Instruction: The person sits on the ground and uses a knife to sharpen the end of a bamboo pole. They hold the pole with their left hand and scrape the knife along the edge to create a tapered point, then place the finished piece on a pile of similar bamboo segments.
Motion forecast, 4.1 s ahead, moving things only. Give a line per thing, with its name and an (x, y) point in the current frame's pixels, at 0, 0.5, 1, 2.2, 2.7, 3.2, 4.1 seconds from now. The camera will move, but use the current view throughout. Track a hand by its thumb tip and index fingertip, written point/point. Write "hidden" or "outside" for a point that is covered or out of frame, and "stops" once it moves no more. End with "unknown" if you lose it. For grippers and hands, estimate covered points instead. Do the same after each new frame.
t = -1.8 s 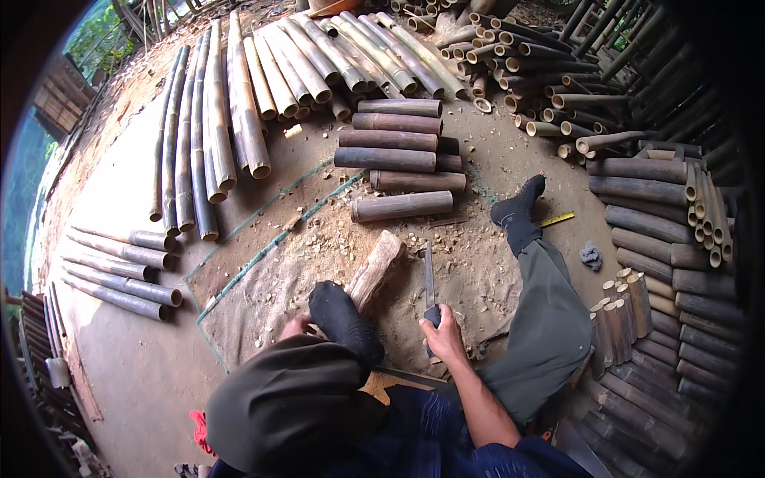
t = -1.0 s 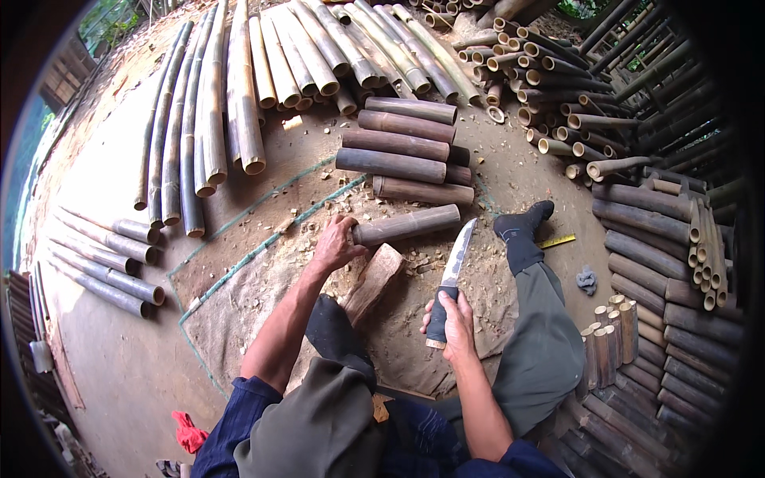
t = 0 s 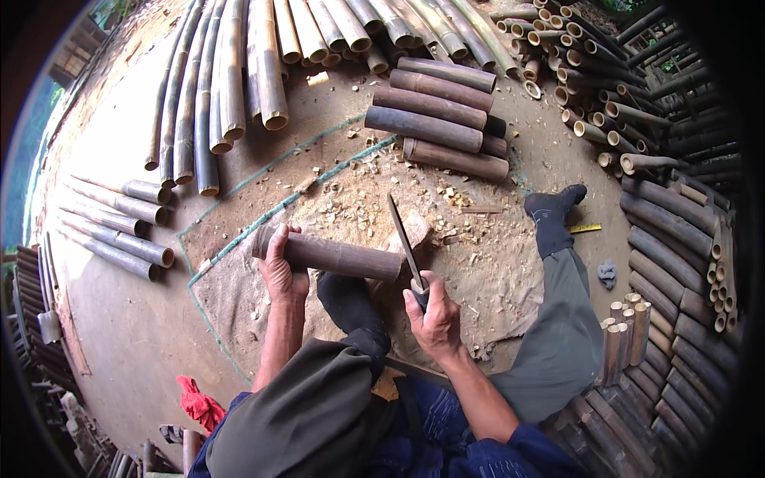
knife with black handle: (412, 263) (409, 255) (399, 258) (408, 247) (415, 253) (411, 255) (408, 250)
left hand: (282, 228)/(280, 225) (290, 224)/(280, 217) (297, 245)/(284, 218) (298, 248)/(286, 226) (294, 241)/(286, 231) (304, 252)/(292, 231) (295, 243)/(285, 234)

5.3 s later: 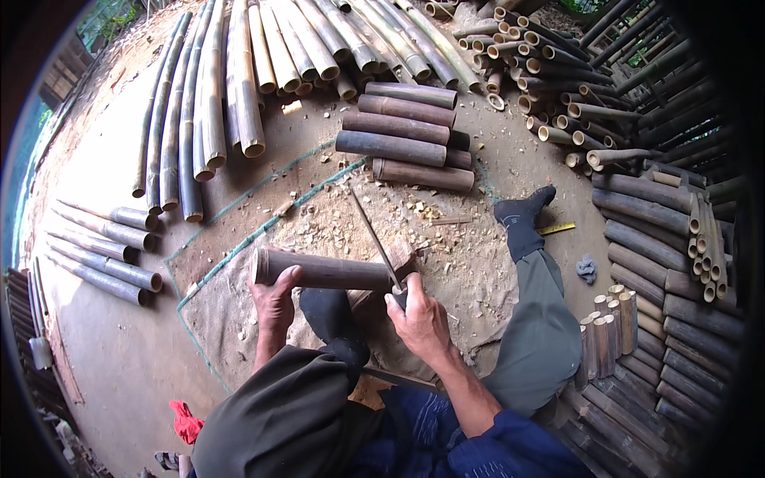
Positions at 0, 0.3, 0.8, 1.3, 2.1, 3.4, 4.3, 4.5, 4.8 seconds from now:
knife with black handle: (385, 258) (397, 266) (389, 254) (395, 274) (405, 261) (410, 263) (400, 256) (388, 253) (397, 263)
short brown bamboo segment: (324, 271) (326, 273) (318, 274) (321, 279) (311, 259) (333, 215) (338, 279) (335, 279) (347, 276)
left hand: (298, 270)/(279, 252) (304, 273)/(282, 249) (289, 269)/(274, 253) (295, 284)/(277, 258) (280, 264)/(236, 238) (314, 207)/(297, 189) (316, 285)/(292, 259) (316, 283)/(290, 260) (328, 278)/(303, 255)

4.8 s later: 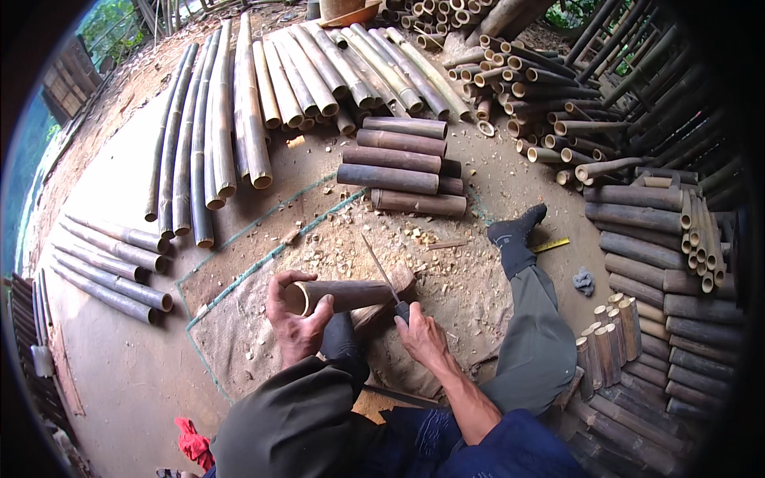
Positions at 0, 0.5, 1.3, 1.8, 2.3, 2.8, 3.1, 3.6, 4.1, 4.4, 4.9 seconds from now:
knife with black handle: (388, 284) (378, 277) (388, 284) (384, 282) (386, 270) (413, 275) (398, 267) (407, 282) (397, 292) (389, 274) (391, 292)
short brown bamboo segment: (341, 295) (334, 299) (347, 305) (345, 307) (348, 310) (349, 310) (341, 308) (341, 306) (353, 300) (341, 307) (325, 294)
left hand: (323, 298)/(300, 277) (323, 301)/(300, 280) (331, 338)/(322, 312) (335, 337)/(329, 314) (334, 341)/(330, 318) (334, 347)/(329, 325) (327, 338)/(319, 317) (334, 334)/(326, 310) (327, 325)/(317, 301) (325, 337)/(319, 314) (299, 290)/(275, 271)

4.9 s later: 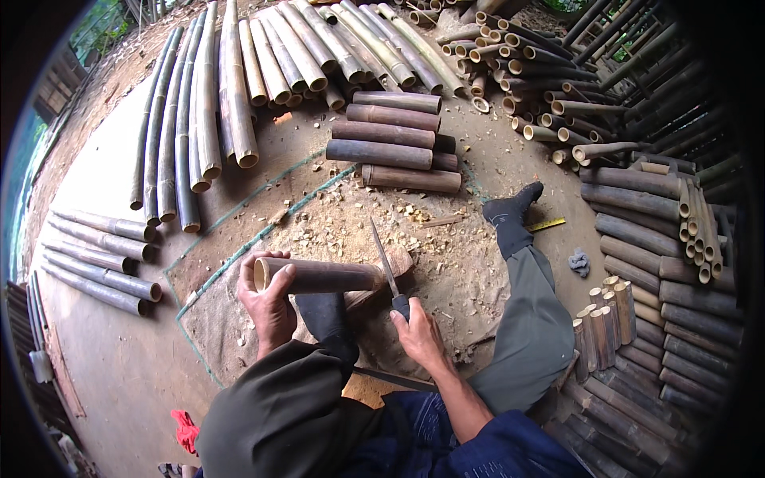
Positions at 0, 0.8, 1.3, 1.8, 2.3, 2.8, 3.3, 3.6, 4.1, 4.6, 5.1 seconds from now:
knife with black handle: (388, 272) (392, 269) (391, 272) (381, 260) (397, 259) (391, 271) (390, 275) (387, 276) (391, 260) (398, 248) (415, 255)
short brown bamboo segment: (320, 276) (336, 279) (329, 282) (324, 284) (328, 285) (337, 289) (329, 289) (330, 294) (320, 281) stops
left hand: (293, 272)/(267, 252) (316, 289)/(287, 264) (318, 294)/(288, 269) (312, 293)/(283, 269) (317, 302)/(289, 271) (319, 320)/(299, 285) (319, 318)/(296, 281) (311, 331)/(301, 292) (297, 281)/(271, 262) (297, 283)/(272, 264) (307, 296)/(283, 266)

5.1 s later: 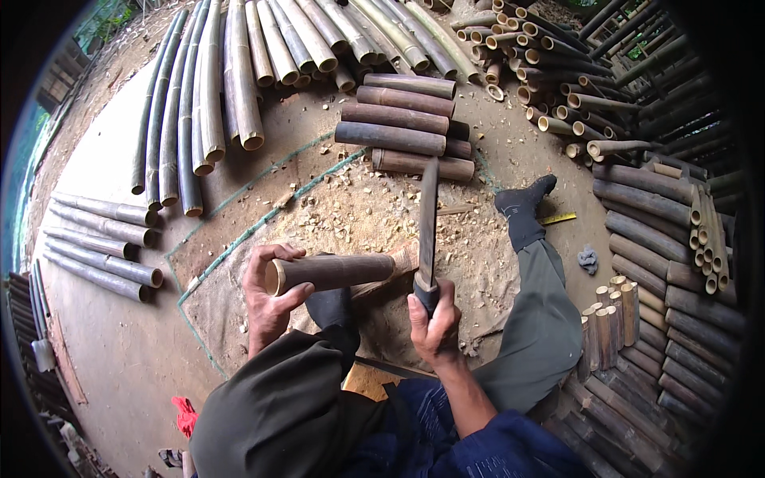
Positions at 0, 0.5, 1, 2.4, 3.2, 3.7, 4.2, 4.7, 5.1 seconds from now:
knife with black handle: (427, 245) (400, 262) (410, 258) (385, 261) (404, 259) (405, 264) (395, 262) (399, 247) (409, 267)
short brown bamboo segment: (331, 272) (342, 277) (335, 276) (327, 282) (336, 277) (344, 276) (345, 285) (343, 285) (320, 271)
left hand: (313, 286)/(288, 254) (309, 310)/(290, 272) (301, 278)/(281, 257) (304, 313)/(289, 286) (304, 282)/(284, 260) (315, 290)/(295, 269) (318, 306)/(305, 288) (318, 305)/(304, 288) (289, 283)/(276, 259)
right hand: (408, 293)/(420, 284) (403, 301)/(418, 297) (404, 304)/(418, 298) (400, 298)/(415, 295) (402, 304)/(417, 299) (407, 296)/(420, 293) (403, 301)/(420, 298) (402, 297)/(418, 290) (409, 304)/(421, 304)

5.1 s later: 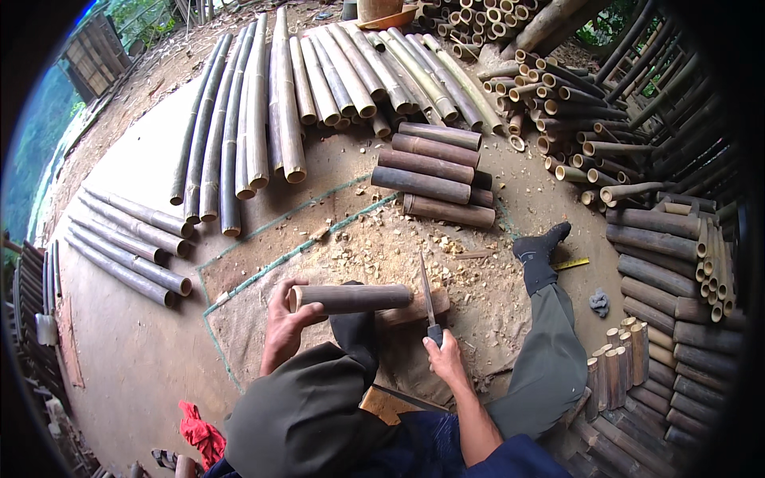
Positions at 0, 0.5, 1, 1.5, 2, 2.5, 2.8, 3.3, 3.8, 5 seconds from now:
knife with black handle: (429, 305) (427, 299) (451, 279) (462, 303) (460, 305) (435, 292) (433, 282) (436, 293) (443, 297) (436, 284)
short brown bamboo segment: (351, 299) (326, 181) (332, 167) stops
short dark grey bamboo segment: (421, 184) (421, 184) (421, 184) (421, 184) (432, 174) (382, 269) (374, 277) (381, 276) stops
left hand: (320, 307)/(309, 284) (319, 220)/(338, 228) (314, 336)/(307, 331) (391, 229)/(396, 200) (416, 191)/(417, 166) (361, 253)/(354, 249) (353, 256)/(347, 256) (364, 258)/(357, 251) (377, 256)/(361, 246) (369, 267)/(354, 254)
right hand: (426, 339)/(437, 340) (422, 337)/(431, 337) (425, 308)/(432, 307) (440, 324)/(453, 321) (445, 318)/(449, 322) (431, 326)/(444, 320) (429, 319)/(443, 310) (432, 324)/(446, 322) (437, 324)/(450, 322) (434, 317)/(448, 315)

